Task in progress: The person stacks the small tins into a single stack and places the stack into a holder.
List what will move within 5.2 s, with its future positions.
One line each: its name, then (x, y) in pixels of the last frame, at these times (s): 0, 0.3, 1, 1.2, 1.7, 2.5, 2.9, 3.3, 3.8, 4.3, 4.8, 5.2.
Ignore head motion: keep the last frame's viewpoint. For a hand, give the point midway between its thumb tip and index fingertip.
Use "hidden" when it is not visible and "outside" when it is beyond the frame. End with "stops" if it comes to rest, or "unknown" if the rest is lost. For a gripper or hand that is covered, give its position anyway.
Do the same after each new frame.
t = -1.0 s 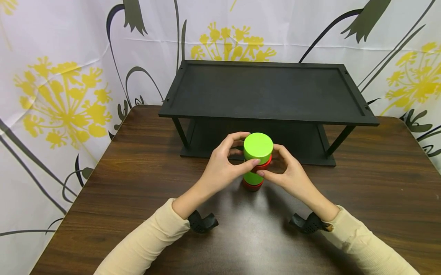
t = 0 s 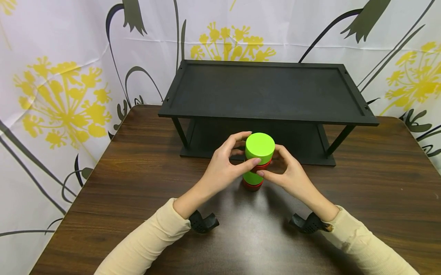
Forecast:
stack of green and red tins: (256, 161) (256, 161) (256, 161) (256, 161) (256, 161) (256, 161) (256, 161) (258, 161) (259, 154) (263, 136) (267, 111) (269, 93)
left hand: (246, 147) (244, 146) (228, 152) (230, 160) (238, 173) (241, 174) (242, 175) (243, 175) (243, 172) (245, 161) (245, 144) (246, 130)
right hand: (252, 160) (252, 160) (253, 159) (253, 157) (253, 155) (252, 155) (252, 156) (252, 155) (253, 144) (257, 122) (264, 92) (266, 70)

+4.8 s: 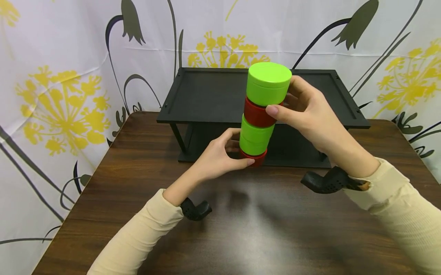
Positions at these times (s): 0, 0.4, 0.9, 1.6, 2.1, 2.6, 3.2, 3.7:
stack of green and red tins: (261, 115) (263, 98) (262, 81) (259, 63) stops
left hand: (241, 147) (242, 134) (243, 120) (243, 102) (242, 97) (241, 96) (241, 96) (226, 86)
right hand: (258, 97) (259, 76) (258, 58) (255, 42) (252, 39) (251, 39) (250, 40) (277, 21)

